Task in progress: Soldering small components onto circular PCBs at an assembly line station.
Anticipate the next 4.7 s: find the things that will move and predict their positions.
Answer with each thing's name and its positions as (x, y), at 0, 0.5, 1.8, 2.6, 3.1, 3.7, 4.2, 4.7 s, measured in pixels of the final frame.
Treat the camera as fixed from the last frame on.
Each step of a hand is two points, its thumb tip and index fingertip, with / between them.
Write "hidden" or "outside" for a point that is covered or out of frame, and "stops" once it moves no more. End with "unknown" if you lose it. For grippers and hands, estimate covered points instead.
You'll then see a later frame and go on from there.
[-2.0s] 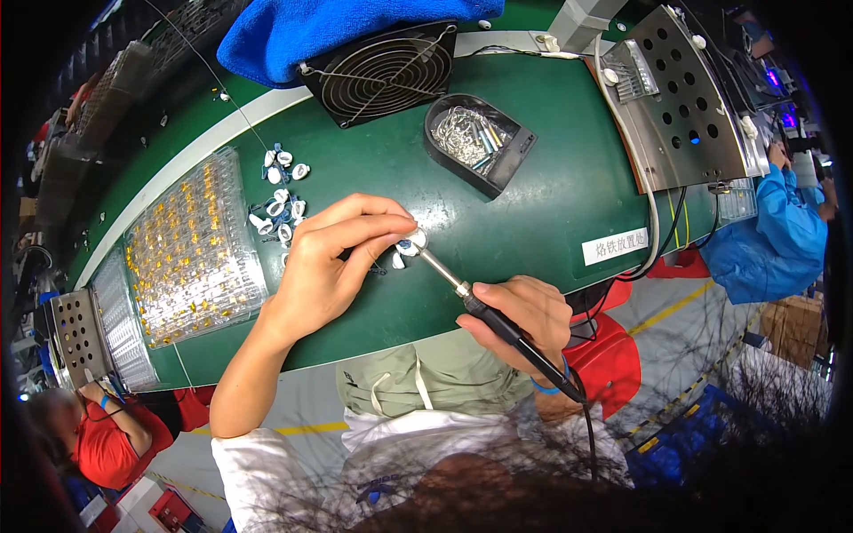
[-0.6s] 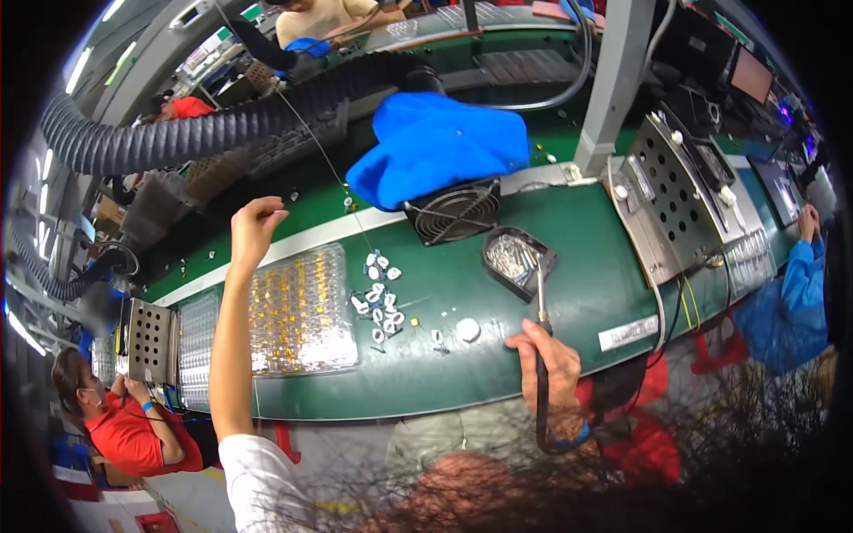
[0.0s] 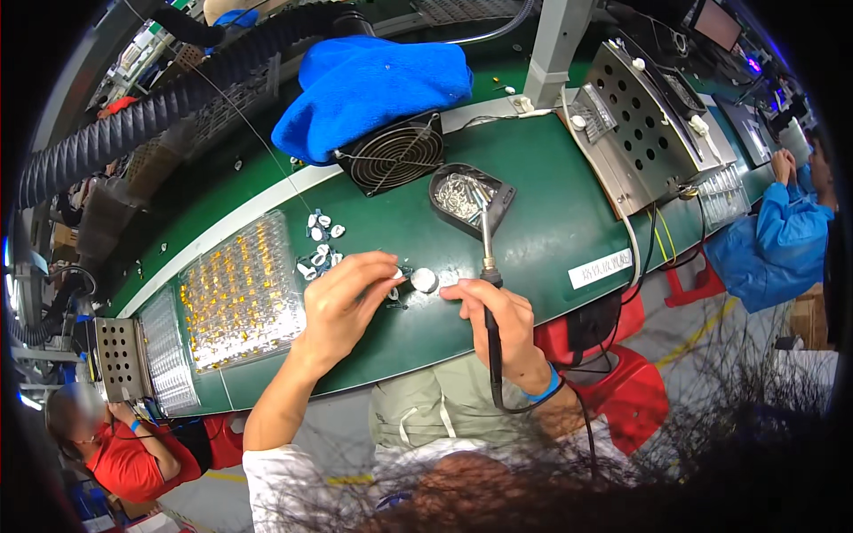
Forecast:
soldering iron: (492, 296) (461, 307) (473, 302) (488, 293) (503, 311) (496, 337) stops
small blue PCB with white ring: (399, 274) (421, 283) stops
tiny yellow component: hidden hidden hidden (253, 326) (379, 281) (425, 273) stops
left hand: (394, 283)/(391, 268) (406, 292)/(412, 274) (405, 305)/(409, 290) (247, 339)/(245, 326) (359, 297)/(364, 284) (409, 277)/(418, 270) stops
right hand: (465, 297)/(464, 279) (447, 308)/(443, 301) (448, 303)/(444, 296) (462, 299)/(463, 282) (475, 335)/(486, 296) (472, 335)/(492, 312) (467, 344)/(485, 316) (468, 344)/(483, 316)

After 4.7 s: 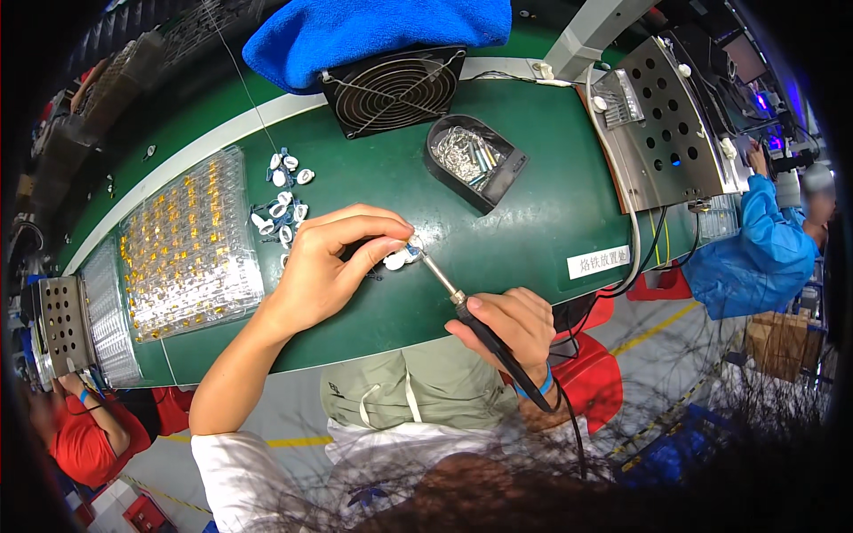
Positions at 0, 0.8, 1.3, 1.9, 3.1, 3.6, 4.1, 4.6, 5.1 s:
soldering iron: (478, 325) (488, 325) (479, 323) hidden (494, 257) (503, 272) (466, 275) stops
small blue PCB with white ring: (405, 255) (405, 255) (405, 255) (405, 255) (241, 127) (238, 85) stops
small blue PCB with white ring: (149, 151) (149, 151) (149, 151) (149, 151) (149, 151) (200, 111) (414, 255) (389, 274) (396, 264)
tiny yellow component: (407, 241) (403, 244) (405, 244) (407, 243) (244, 131) (254, 80) stops
left hand: (391, 243)/(402, 235) (395, 253)/(404, 237) (396, 252)/(405, 233) (396, 251)/(406, 234) (243, 131)/(245, 115) (214, 113)/(212, 100) (382, 255)/(389, 243) (217, 301)/(215, 285) (162, 338)/(154, 328)

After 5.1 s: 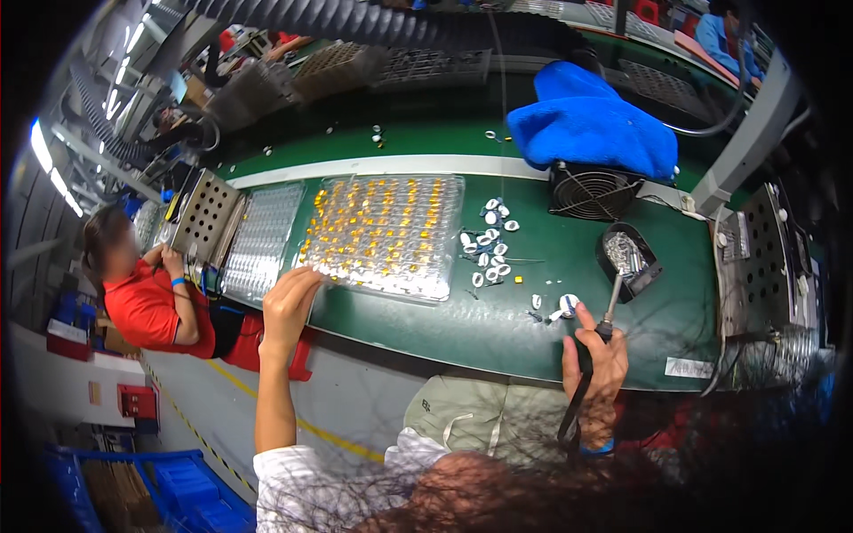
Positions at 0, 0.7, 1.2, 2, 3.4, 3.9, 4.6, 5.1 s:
soldering iron: (598, 340) (609, 379) (592, 382) stops
tiny yellow component: (324, 273) (563, 288) (562, 303) stops
left hand: (316, 284)/(317, 272) (549, 292)/(560, 283) (550, 305)/(559, 298) (552, 312)/(563, 302) stops
right hand: (569, 339)/(580, 332) (582, 377)/(607, 346) (574, 373)/(600, 361) (569, 378)/(594, 361) stops

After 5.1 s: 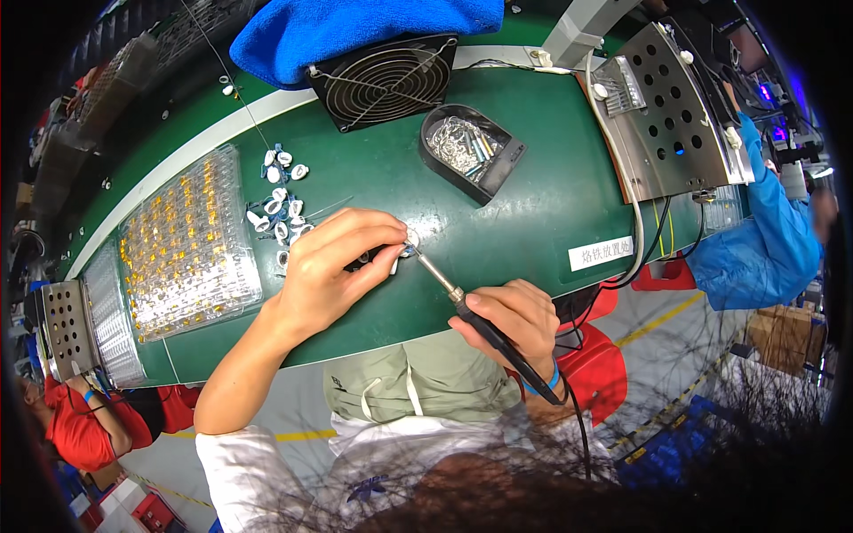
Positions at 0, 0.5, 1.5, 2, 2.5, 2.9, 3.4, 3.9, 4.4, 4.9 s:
soldering iron: (476, 318) (481, 317) (498, 249) (486, 268) (442, 271) (472, 256) (477, 258) (497, 297) (479, 318) (473, 321)
small blue PCB with white ring: (407, 252) (407, 252) (258, 77) hidden hidden hidden hidden hidden hidden hidden
small blue PCB with white ring: hidden hidden hidden (350, 217) (387, 245) (400, 247) stops
tiny yellow component: hidden hidden hidden hidden hidden hidden (134, 265) (363, 213) (398, 227) (398, 233)
left hand: (391, 250)/(399, 235) (391, 249)/(398, 234) (247, 74)/(253, 62) (331, 221)/(325, 209) (375, 263)/(386, 247) (178, 284)/(174, 271) (137, 272)/(130, 265) (346, 227)/(355, 212) (393, 241)/(399, 220) (394, 243)/(401, 223)
right hand: (450, 322)/(471, 296) (453, 317)/(476, 294) (470, 257)/(490, 220) (456, 269)/(455, 264) (423, 280)/(413, 272) (434, 273)/(434, 260) (438, 274)/(443, 263) (459, 309)/(470, 267) (452, 315)/(476, 294) (447, 317)/(465, 294)

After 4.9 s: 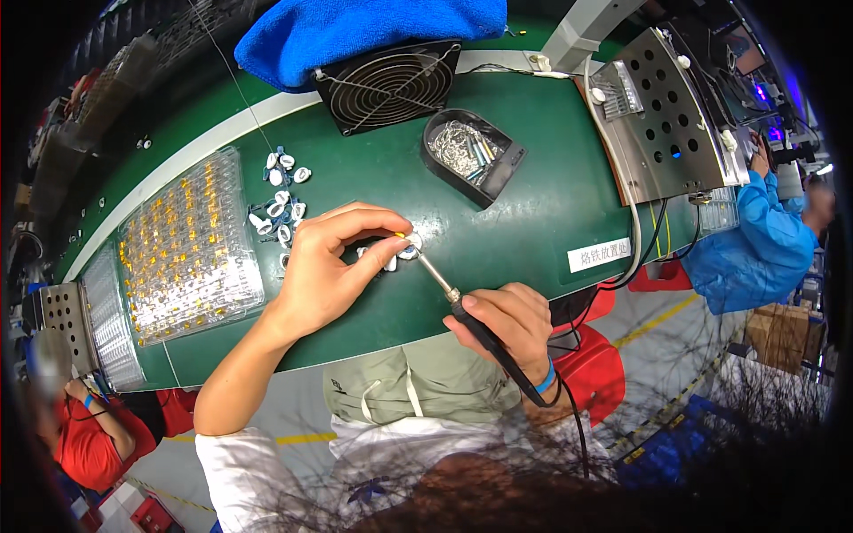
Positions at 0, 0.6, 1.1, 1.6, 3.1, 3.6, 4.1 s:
soldering iron: (475, 322) (482, 322) (475, 321) (474, 322) (476, 322) (484, 319) (507, 241)
small blue PCB with white ring: (404, 252) (404, 252) (404, 252) (404, 252) (404, 252) (404, 252) (332, 222)
tiny yellow component: (401, 236) (401, 234) (403, 235) hidden (402, 239) (405, 236) (319, 214)
right hand: (448, 319)/(467, 296) (454, 322)/(476, 298) (450, 320)/(470, 297) (449, 321)/(468, 297) (449, 322)/(470, 298) (454, 322)/(477, 296) (484, 247)/(499, 204)

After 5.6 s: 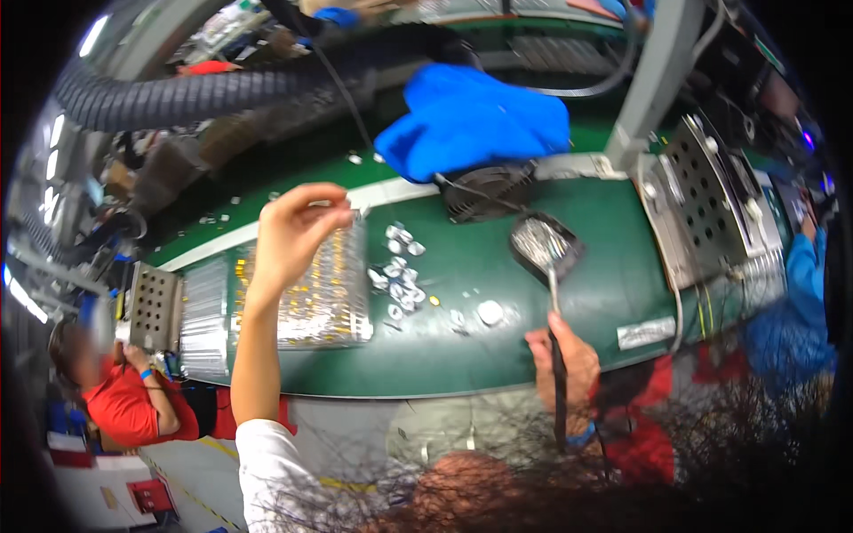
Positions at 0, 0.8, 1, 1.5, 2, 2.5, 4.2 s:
soldering iron: (556, 340) (533, 341) (536, 338) (543, 331) (530, 338) (535, 344) (533, 387)
small blue PCB with white ring: (345, 204) (482, 325) stops
tiny yellow component: hidden hidden hidden (244, 281) (411, 306) (475, 338) (482, 318)
left hand: (348, 213)/(348, 196) (481, 309)/(488, 297) (392, 299)/(394, 284) (242, 290)/(236, 278) (401, 312)/(397, 294) (467, 346)/(474, 331) (469, 321)/(480, 313)
right hand: (530, 344)/(550, 314) (511, 344)/(499, 329) (511, 344)/(504, 325) (512, 341)/(508, 320) (478, 352)/(510, 315) (474, 350)/(506, 296) (510, 387)/(529, 361)

